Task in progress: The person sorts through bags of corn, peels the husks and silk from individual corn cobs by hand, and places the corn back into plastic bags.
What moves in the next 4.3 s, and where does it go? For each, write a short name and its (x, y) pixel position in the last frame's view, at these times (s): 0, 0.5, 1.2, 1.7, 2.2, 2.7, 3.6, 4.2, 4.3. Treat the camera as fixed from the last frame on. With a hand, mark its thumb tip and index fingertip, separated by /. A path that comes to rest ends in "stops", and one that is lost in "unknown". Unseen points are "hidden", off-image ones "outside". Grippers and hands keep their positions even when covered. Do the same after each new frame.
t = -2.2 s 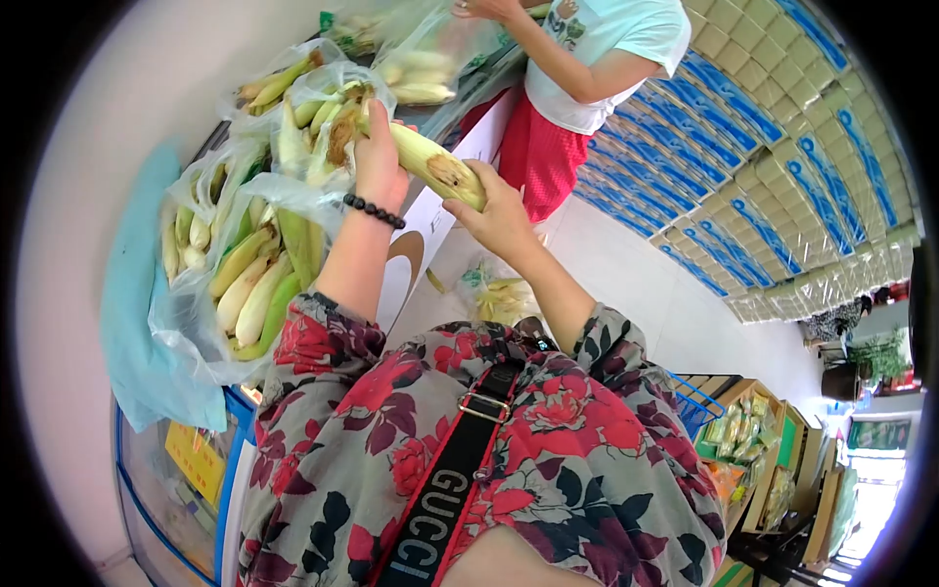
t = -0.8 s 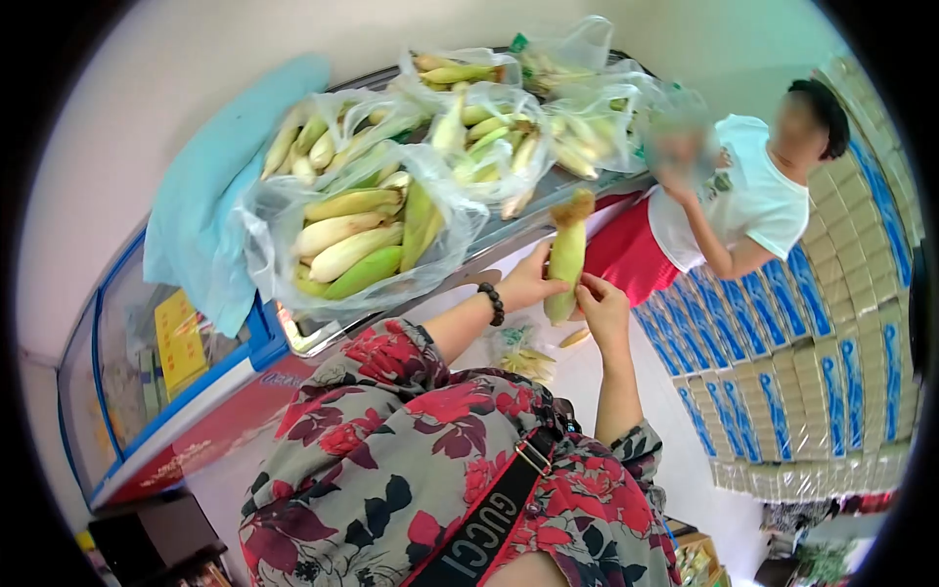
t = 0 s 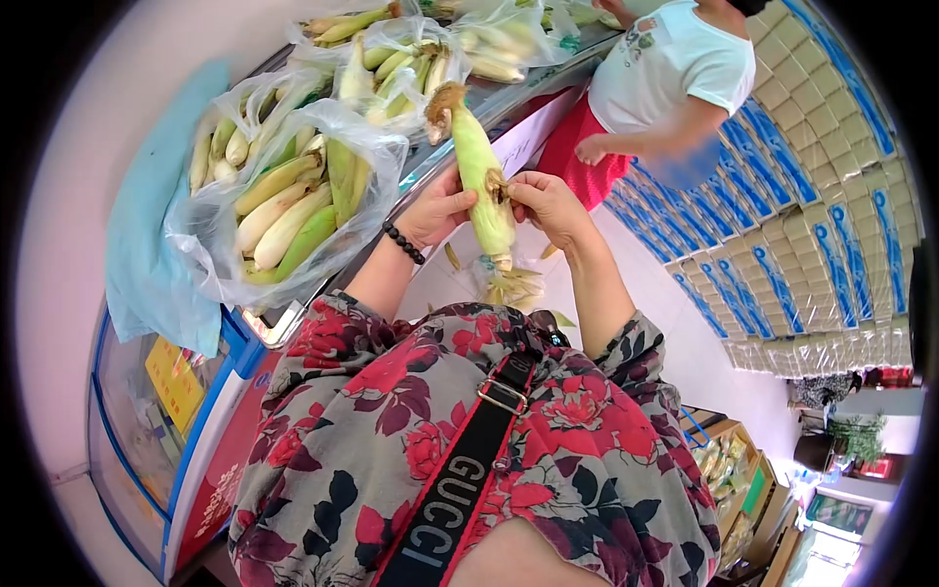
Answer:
green corn cob with a brown damaged spot: (480, 176) (472, 176) (485, 182) (591, 141) (617, 104) (618, 115) hidden hidden hidden
small pale yellow corn cob: hidden hidden hidden hidden hidden outside (474, 12) (338, 12) (319, 9)
left hand: (476, 190)/(488, 162) (477, 199)/(474, 162) (472, 181)/(474, 163) (426, 207)/(434, 194) (396, 229)/(402, 220) (423, 186)/(426, 175) (480, 39)/(453, 30) (329, 36)/(320, 24) (309, 25)/(306, 18)
right hand: (508, 188)/(507, 197) (506, 214)/(511, 200) (515, 229)/(509, 220) (591, 171)/(588, 176) (605, 143)/(633, 141) (609, 150)/(626, 150) (631, 241)/(623, 241) (559, 189)/(554, 193) (556, 190)/(551, 195)

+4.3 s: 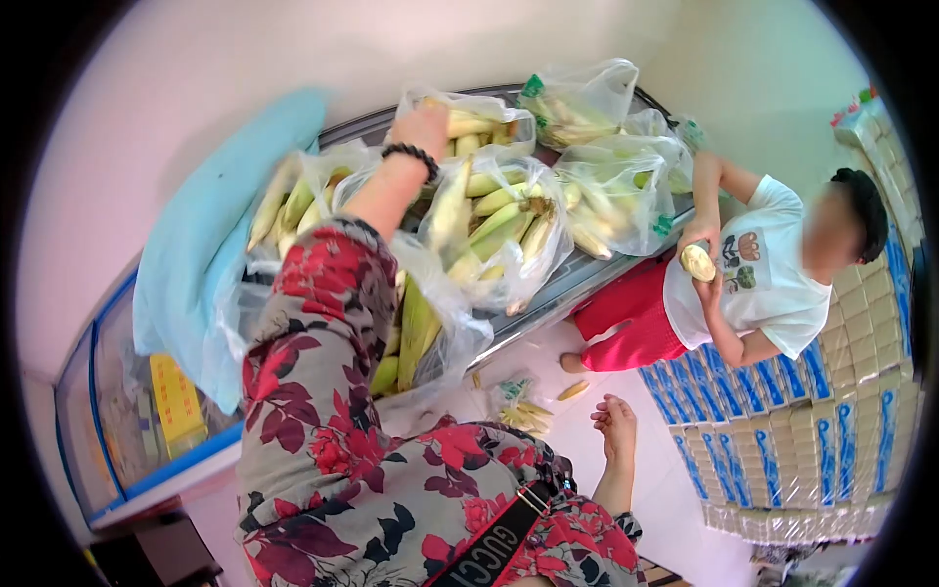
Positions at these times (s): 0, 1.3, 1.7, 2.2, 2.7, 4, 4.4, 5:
clear plastic bag of corn with green print: (577, 106) (577, 106) (577, 106) (577, 106) (577, 106) (577, 106) (593, 110) (597, 113)
left hand: (438, 127)/(437, 115) (392, 113)/(402, 73) (348, 346)/(327, 312) (366, 400)/(336, 370) (383, 379)/(362, 341) (464, 306)/(448, 277) (462, 324)/(445, 298) (469, 312)/(454, 286)
right hand: (612, 400)/(605, 398) (622, 423)/(615, 422) (618, 438)/(612, 436) (594, 417)/(588, 415) (491, 382)/(503, 348) (651, 90)/(675, 85) (617, 129)/(617, 125) (624, 108)/(618, 110)

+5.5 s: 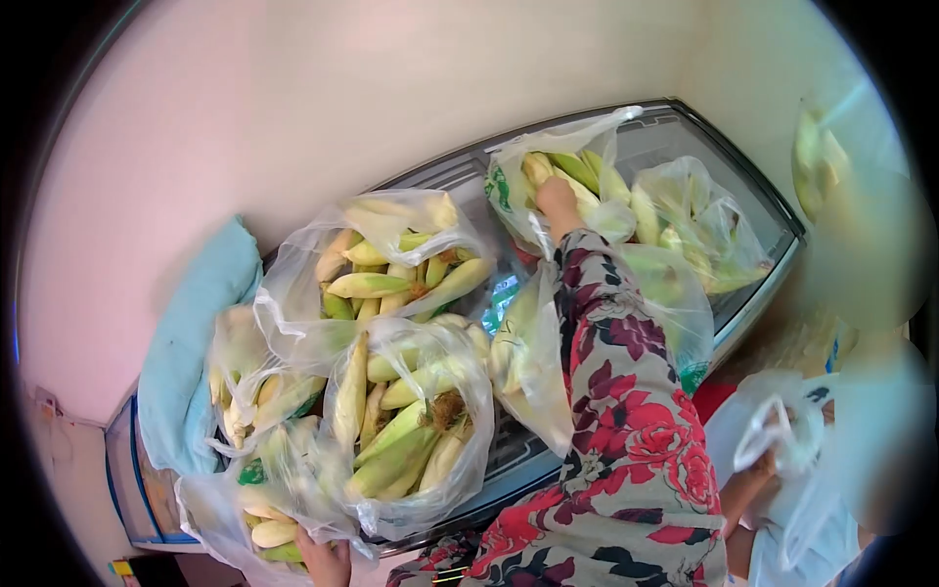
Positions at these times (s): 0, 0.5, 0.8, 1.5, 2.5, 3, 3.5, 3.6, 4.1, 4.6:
large yellowish corn cob: (543, 172) (580, 184) (548, 296) (389, 501) (390, 493) (377, 499) (631, 244) (622, 217) (602, 189) (602, 189)
clear plastic bag of corn with green print: (559, 183) (559, 183) (559, 183) (559, 183) (559, 183) (559, 183) (559, 183) (559, 183) (548, 190) (545, 200)
narrow yellow husk leaf: hidden hidden (571, 414) outside hidden hidden hidden hidden hidden hidden
left hand: (343, 544)/(328, 525) (291, 521)/(277, 504) (305, 552)/(279, 518) outside/(356, 581) (340, 571)/(349, 544) (326, 563)/(329, 535) (301, 512)/(303, 498) (304, 509)/(304, 495) (333, 500)/(334, 493) (347, 480)/(346, 473)
right hand: (543, 184)/(544, 186) (589, 203)/(586, 207) (553, 493)/(526, 480) outside/(470, 583) outside outside (686, 320)/(690, 330) (671, 259)/(684, 275) (555, 261)/(558, 248) (551, 212)/(549, 213)

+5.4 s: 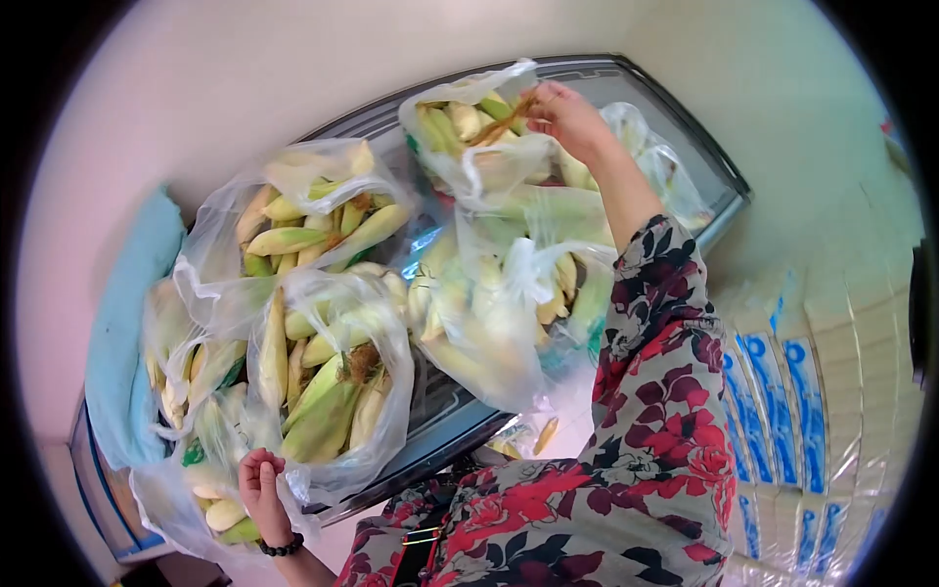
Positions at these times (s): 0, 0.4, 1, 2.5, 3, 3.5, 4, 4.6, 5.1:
creamy white corn cob: (505, 139) (505, 139) (505, 139) (505, 139) (505, 139) (507, 155) (489, 132) (304, 490) (326, 575)
brown strand of corn silk: (502, 125) (731, 222) hidden hidden hidden hidden hidden hidden hidden
pale husk leaf: hidden hidden hidden hidden hidden hidden hidden (374, 519) (362, 578)
left hand: (265, 462)/(263, 453) (268, 489)/(266, 478) (371, 543)/(382, 528) (328, 509)/(326, 497) (346, 510)/(342, 499) (354, 475)/(349, 465) (340, 478)/(333, 466) (346, 492)/(312, 425) (325, 556)/(357, 517)
right hand: (537, 85)/(528, 95) (750, 209)/(733, 217) outside/(554, 580) (538, 226)/(545, 186) (531, 217)/(526, 217) (531, 164)/(534, 156) (522, 147)/(517, 128) (369, 501)/(364, 475) (358, 566)/(345, 573)

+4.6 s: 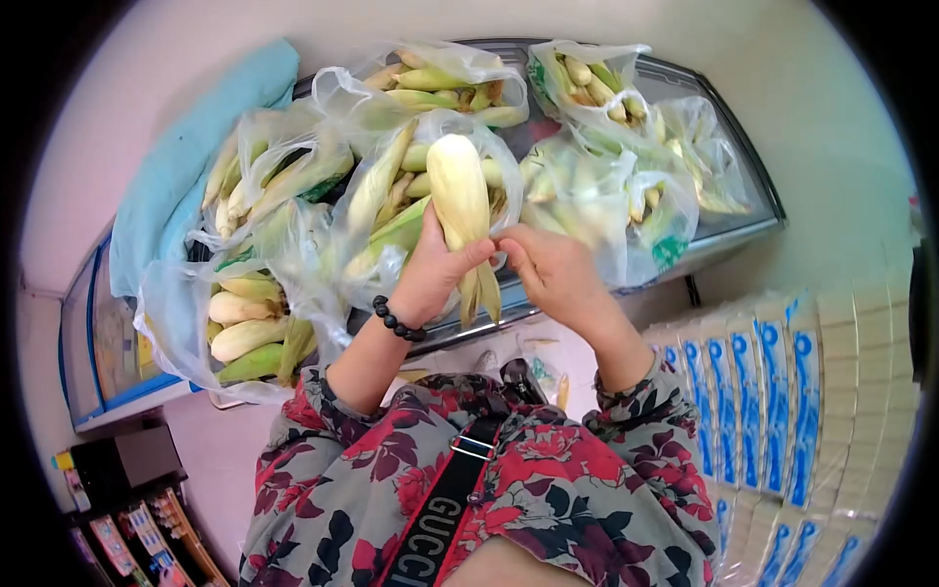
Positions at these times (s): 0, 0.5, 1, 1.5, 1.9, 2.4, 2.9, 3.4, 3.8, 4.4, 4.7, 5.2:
creamy white corn cob: (461, 208) (421, 341) (445, 385) (484, 343) (611, 263) (615, 96) (614, 100) (614, 100) (614, 100) (614, 100) hidden hidden
long yellow-green corn cob: hidden hidden hidden hidden hidden hidden (576, 103) (658, 68) (543, 188) (510, 361) (561, 405) (621, 466)
pale husk leaf: (489, 291) (467, 340) (652, 282) hidden hidden hidden hidden hidden hidden hidden hidden hidden
green husk leaf: hidden hidden hidden hidden hidden hidden hidden hidden hidden (558, 353) (604, 431) (643, 494)
left hand: (488, 236)/(460, 189) (431, 306)/(467, 288) (415, 393)/(447, 366) (455, 385)/(476, 310) (520, 319)/(518, 249) (477, 262)/(463, 249) (473, 256)/(467, 248) (459, 246)/(458, 239) (531, 254)/(506, 188) (478, 351)/(525, 363) (547, 380)/(581, 402) (621, 445)/(632, 446)
right hand: (507, 252)/(503, 235) (476, 316)/(463, 316) (726, 268)/(719, 274) (626, 341)/(653, 321) (641, 287)/(644, 233) (630, 107)/(642, 96) (573, 108)/(573, 102) (710, 68)/(702, 62) (573, 116)/(573, 128) (566, 353)/(563, 350) (610, 434)/(613, 419) (655, 497)/(650, 491)

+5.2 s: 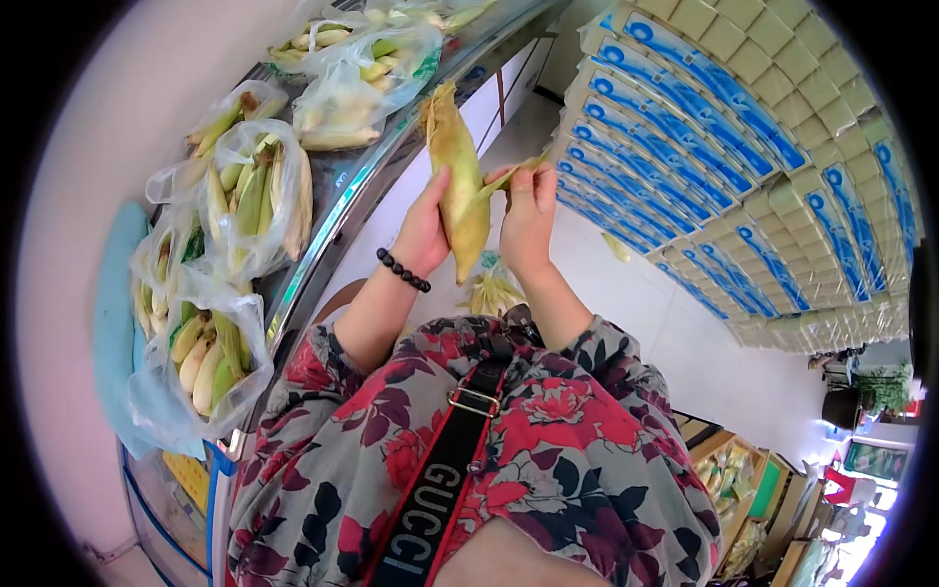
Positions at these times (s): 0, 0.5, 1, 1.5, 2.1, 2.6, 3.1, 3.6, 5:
long yellow-green corn cob: (459, 179) (416, 127) (444, 147) (439, 201) (583, 223) (647, 285) (617, 266) (584, 242) (622, 329)
green husk leaf: (506, 178) (468, 303) hidden hidden hidden hidden hidden hidden hidden
left hand: (443, 167)/(472, 167) (395, 102)/(405, 106) (457, 146)/(431, 129) (392, 105)/(411, 107) (441, 165)/(417, 176) (480, 199)/(497, 158) (403, 247)/(409, 227) (412, 308)/(416, 288) (431, 329)/(438, 316)
right hand: (519, 168)/(514, 172) (499, 290)/(506, 285) (461, 229)/(482, 187) (476, 249)/(455, 231) (596, 255)/(582, 239) (654, 297)/(634, 298) (622, 273)/(607, 281) (592, 243)/(576, 256) (624, 331)/(610, 343)

